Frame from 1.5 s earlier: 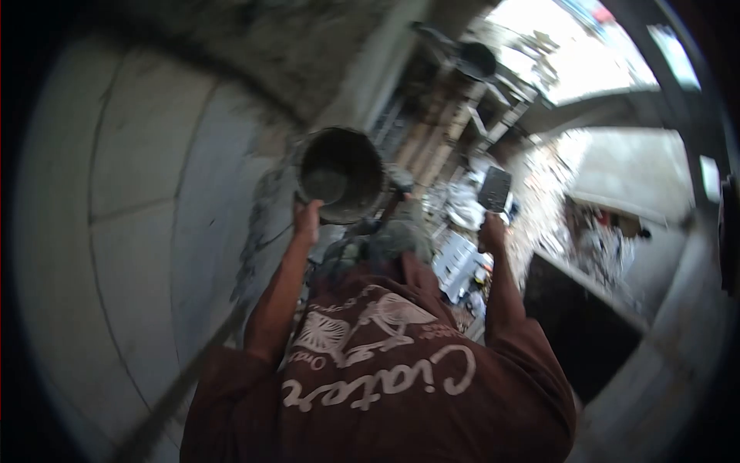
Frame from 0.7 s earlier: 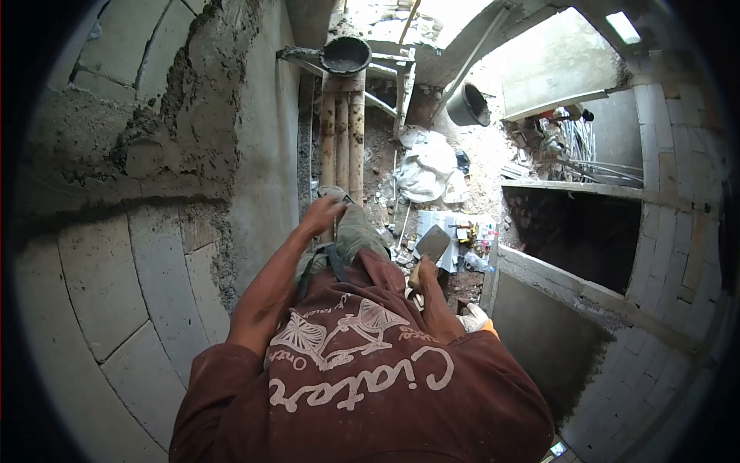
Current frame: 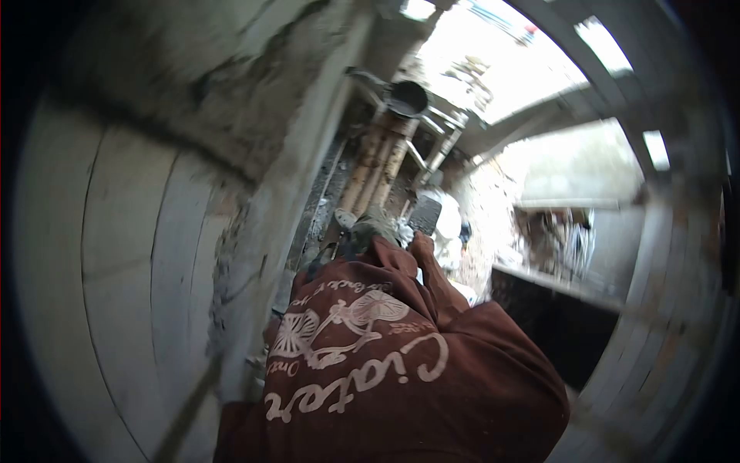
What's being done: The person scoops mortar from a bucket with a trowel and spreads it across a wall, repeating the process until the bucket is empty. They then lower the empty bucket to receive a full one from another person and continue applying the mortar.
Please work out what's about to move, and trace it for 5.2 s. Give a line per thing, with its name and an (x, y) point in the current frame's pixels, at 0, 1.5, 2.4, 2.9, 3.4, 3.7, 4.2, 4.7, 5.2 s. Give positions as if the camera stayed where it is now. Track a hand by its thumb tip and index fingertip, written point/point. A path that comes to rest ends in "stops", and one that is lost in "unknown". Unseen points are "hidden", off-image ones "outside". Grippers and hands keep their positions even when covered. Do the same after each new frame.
black mortar bucket: hidden (332, 306) (328, 309) (328, 311) (307, 286) (296, 245) (346, 184) (367, 183) (368, 182)
steel trowel with wooden handle: (423, 218) (356, 194) (341, 202) (352, 195) (367, 177) (405, 209) (408, 220) (384, 187) (367, 187)
left hand: (277, 312)/(278, 314) (332, 330)/(330, 325) (320, 333)/(329, 342) (320, 327)/(323, 322) (293, 293)/(296, 293) (294, 244)/(299, 246) (346, 177)/(344, 184) (350, 169)/(347, 175) (294, 215)/(291, 216)
right hand: (411, 239)/(415, 235) (369, 204)/(377, 197) (356, 207)/(362, 204) (364, 199)/(371, 196) (378, 192)/(384, 191) (408, 224)/(414, 227) (407, 235)/(412, 239) (383, 193)/(388, 195) (367, 195)/(369, 201)

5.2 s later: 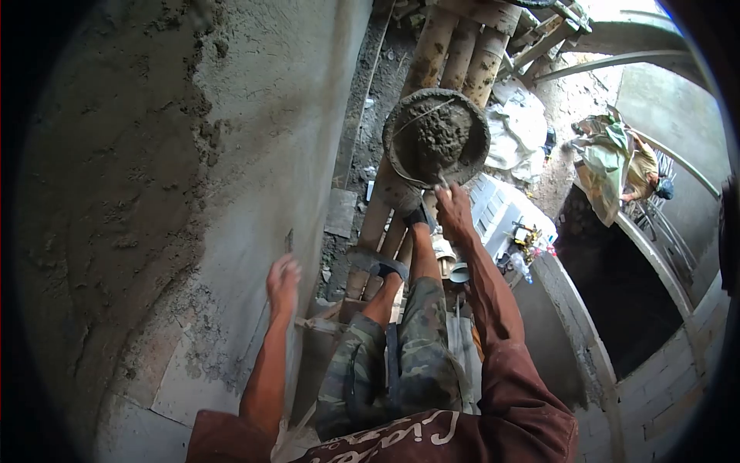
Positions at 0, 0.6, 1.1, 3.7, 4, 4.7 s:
steel trowel with wooden handle: (438, 162) (456, 200) (510, 304) (445, 159) (495, 209) hidden
left hand: (290, 261)/(289, 254) outside unknown
right hand: (439, 185)/(443, 192) (444, 269)/(443, 255) (471, 352)/(475, 340) (434, 209)/(430, 198) (477, 250)/(468, 252) (84, 395)/(70, 381)

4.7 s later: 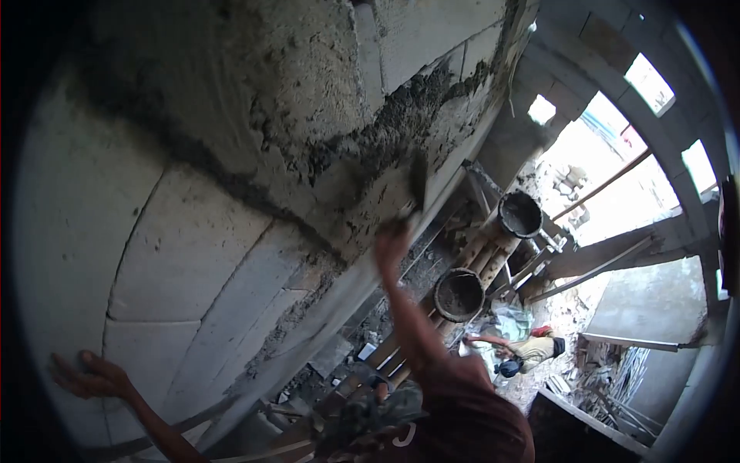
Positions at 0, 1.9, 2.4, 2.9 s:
steel trowel with wooden handle: (415, 188) hidden hidden (459, 300)

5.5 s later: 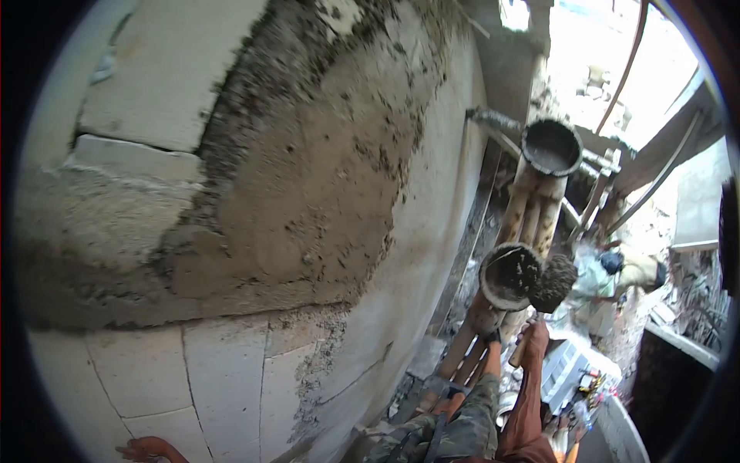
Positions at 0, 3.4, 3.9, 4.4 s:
steel trowel with wooden handle: (552, 289) hidden hidden (526, 281)

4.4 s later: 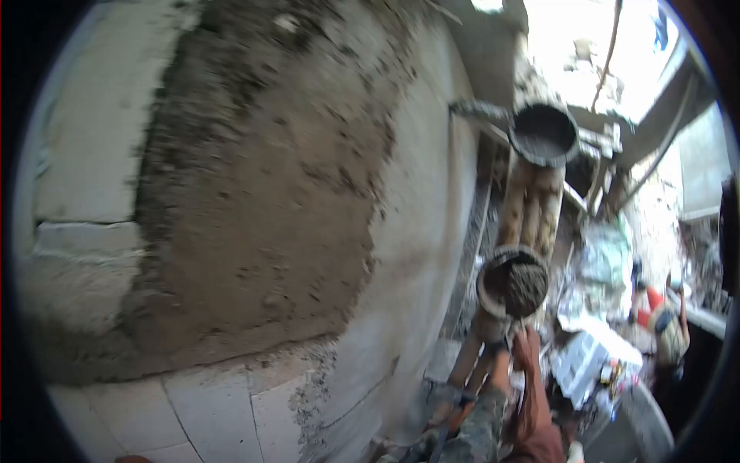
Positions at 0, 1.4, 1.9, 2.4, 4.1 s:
steel trowel with wooden handle: (525, 294) hidden hidden (569, 277) (507, 293)

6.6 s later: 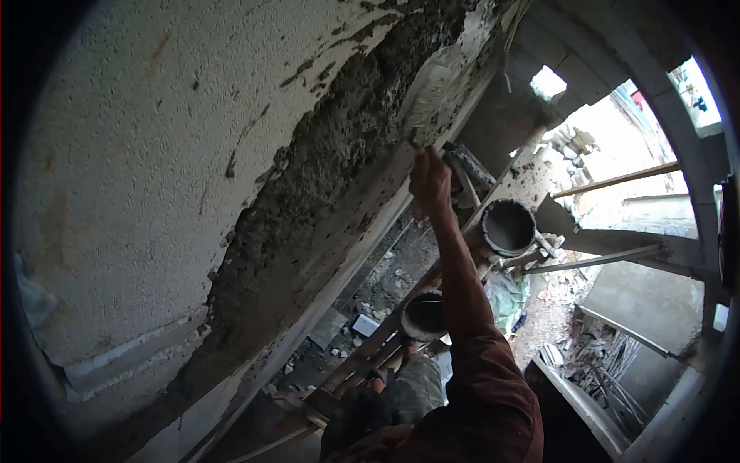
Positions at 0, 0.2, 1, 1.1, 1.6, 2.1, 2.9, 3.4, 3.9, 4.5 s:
black mortar bucket: (425, 316) (425, 316) (425, 316) (425, 316) (425, 316) (425, 316) (435, 314) (428, 320) (385, 350) (362, 410)
steel trowel with wooden handle: hidden (405, 140) (346, 223) (316, 234) (349, 243) (474, 315) (450, 319) (439, 318) (386, 341) (362, 413)

